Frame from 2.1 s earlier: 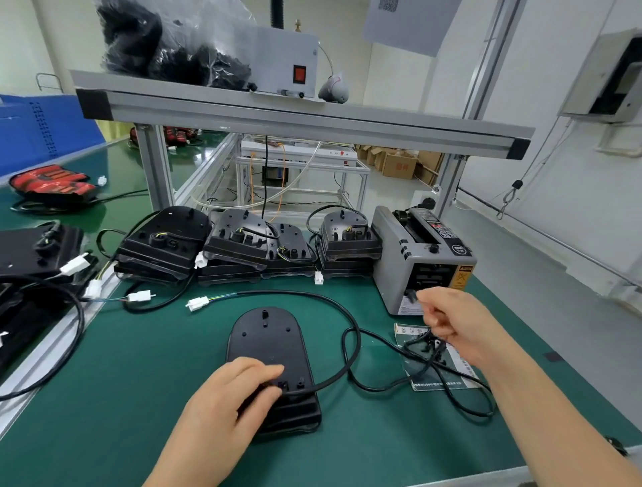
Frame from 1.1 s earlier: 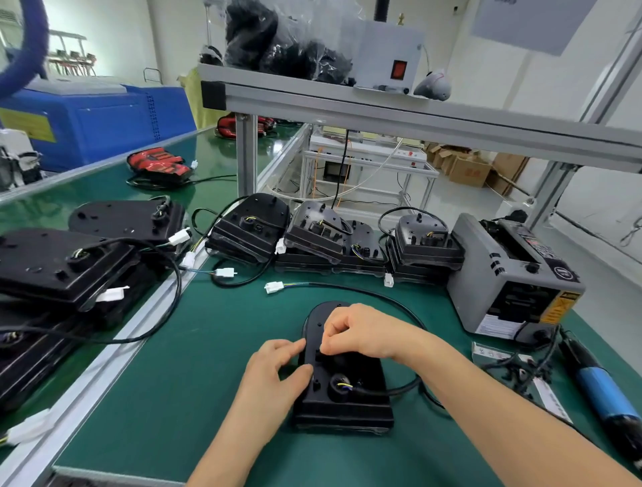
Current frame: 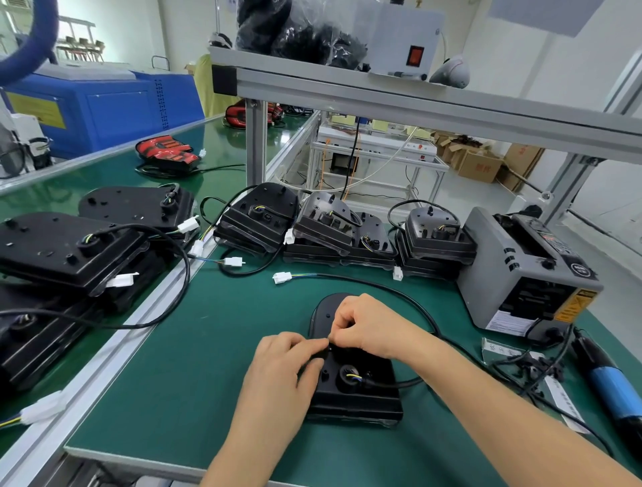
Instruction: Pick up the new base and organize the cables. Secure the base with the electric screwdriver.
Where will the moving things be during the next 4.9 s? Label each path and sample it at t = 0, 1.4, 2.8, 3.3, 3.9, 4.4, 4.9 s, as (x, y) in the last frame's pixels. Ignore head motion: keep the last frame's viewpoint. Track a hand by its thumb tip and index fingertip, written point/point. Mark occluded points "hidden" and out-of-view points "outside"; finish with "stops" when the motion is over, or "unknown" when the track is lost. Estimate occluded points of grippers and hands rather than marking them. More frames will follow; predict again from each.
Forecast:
black plastic base with cable: (353, 359) (353, 359) (353, 359) hidden hidden outside outside
small piece of black tape: (330, 346) (342, 339) (330, 346) hidden hidden hidden hidden
left hand: (319, 358)/(330, 337) (285, 402)/(326, 350) (291, 364)/(294, 370) unknown
right hand: (332, 336)/(339, 346) (363, 336)/(337, 323) (389, 402)/(399, 351) unknown

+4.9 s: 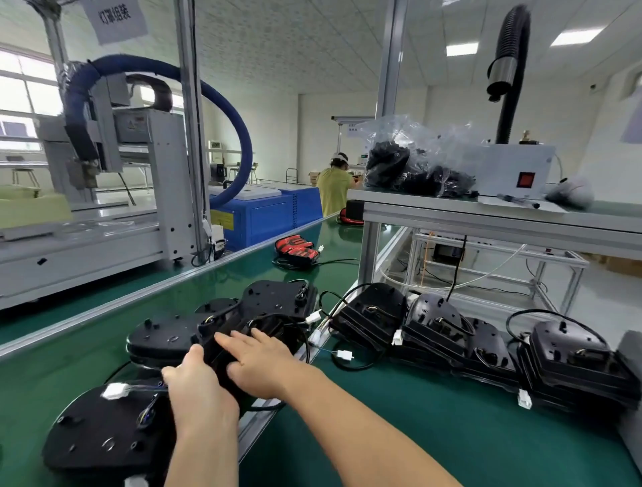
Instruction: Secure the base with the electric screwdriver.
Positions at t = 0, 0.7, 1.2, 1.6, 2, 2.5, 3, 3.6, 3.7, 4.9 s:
black plastic base with cable: (186, 339) (200, 338) (320, 360) stops
black plastic base with cable: (437, 323) (437, 323) (431, 322) (432, 326) (459, 403) (479, 481) outside outside stops
left hand: (197, 353)/(195, 359) (253, 343)/(212, 323) (403, 386)/(400, 368) (400, 384)/(398, 369) (431, 363)/(432, 381) (448, 463)/(444, 448) (456, 478)/(455, 448) outside stops
right hand: (234, 362)/(218, 331) (283, 377)/(266, 348) (434, 357)/(451, 305) (445, 356)/(444, 317) (482, 466)/(475, 403) outside outside outside outside outside

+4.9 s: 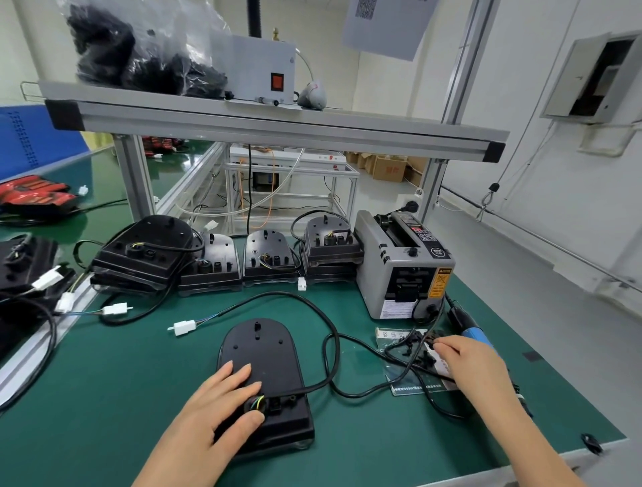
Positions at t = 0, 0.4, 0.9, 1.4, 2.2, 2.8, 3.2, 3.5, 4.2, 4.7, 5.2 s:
small black cable clamp: (431, 344) (432, 350) (318, 382) (301, 400) (295, 398) (286, 397) (281, 398) (275, 398) (275, 400) (280, 395) (283, 393)
left hand: (261, 421)/(271, 380) (254, 407)/(265, 370) (323, 381)/(326, 375) (305, 384)/(311, 380) (284, 385)/(291, 371) (274, 396)/(286, 391) (242, 385)/(268, 390) (267, 398)/(270, 404) (265, 400)/(270, 404) (285, 395)/(282, 403) (278, 383)/(273, 410)
right hand: (439, 341)/(430, 349) (434, 348)/(428, 357) (314, 381)/(310, 403) (296, 417)/(298, 408) (300, 406)/(309, 406) (286, 405)/(298, 413) (284, 403)/(295, 413) (276, 405)/(286, 412) (270, 403)/(284, 394) (274, 403)/(284, 406) (283, 401)/(284, 396)

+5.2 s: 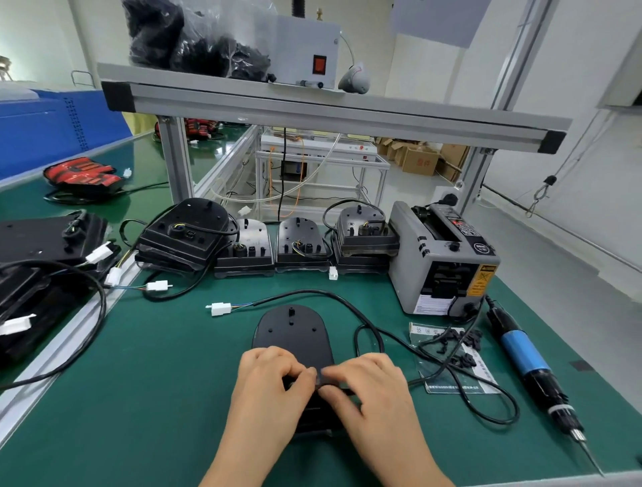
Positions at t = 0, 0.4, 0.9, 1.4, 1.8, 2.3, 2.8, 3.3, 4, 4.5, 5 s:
left hand: (312, 369)/(307, 395) (315, 371)/(301, 403) (314, 371)/(302, 402) (313, 371)/(306, 400) (311, 372)/(308, 398) (307, 378)/(305, 398) (304, 373)/(307, 390) (320, 393)/(311, 395) (304, 397)/(303, 398) stops
right hand: (320, 388)/(319, 382) (451, 331)/(443, 332) (441, 343)/(437, 343) (415, 325)/(417, 342) (320, 380)/(324, 388) (308, 373)/(323, 385) (308, 379)/(312, 385) (309, 379)/(311, 386) (312, 381)/(317, 388) (302, 386)/(308, 386) (301, 384)/(311, 383)

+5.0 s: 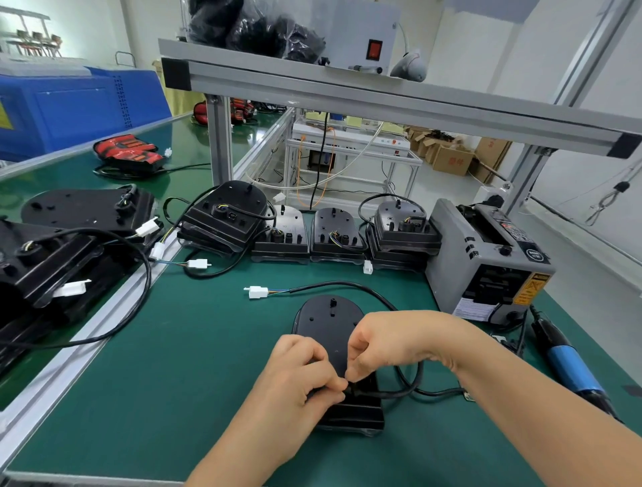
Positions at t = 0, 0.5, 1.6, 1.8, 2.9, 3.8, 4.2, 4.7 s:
blue and black electric screwdriver: (579, 376) (579, 376) (579, 376) (579, 376) (579, 376) (583, 385) (587, 371) (551, 334)
right hand: (341, 375)/(349, 375) (339, 374)/(351, 378) (337, 377)/(354, 378) (336, 376)/(350, 374) (340, 372)/(347, 375) (540, 359)/(570, 374) (559, 360)/(580, 371) (525, 290)/(514, 307)

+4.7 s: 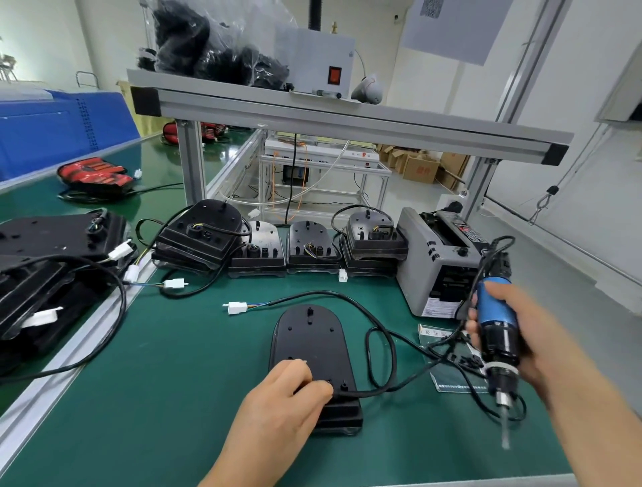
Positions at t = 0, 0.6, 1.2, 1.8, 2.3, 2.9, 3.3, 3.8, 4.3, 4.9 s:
blue and black electric screwdriver: (498, 321) (395, 262) (375, 263) (367, 270) (363, 271) (356, 272) (368, 276) (499, 305) (525, 360) (517, 367)
left hand: (318, 400)/(319, 400) (318, 405)/(322, 398) (316, 397)/(321, 392) (311, 393)/(318, 392) (310, 395)/(318, 392) (310, 397)/(317, 393) (305, 397)/(311, 401) (325, 391)/(328, 383) (328, 384)/(328, 384) (330, 390)/(329, 389)
right hand: (476, 285)/(469, 301) (382, 239)/(387, 243) (356, 244)/(363, 242) (346, 248)/(345, 252) (339, 252)/(336, 255) (327, 255)/(334, 259) (341, 257)/(342, 245) (468, 277)/(479, 274) (502, 332)/(531, 341) (485, 334)/(524, 333)

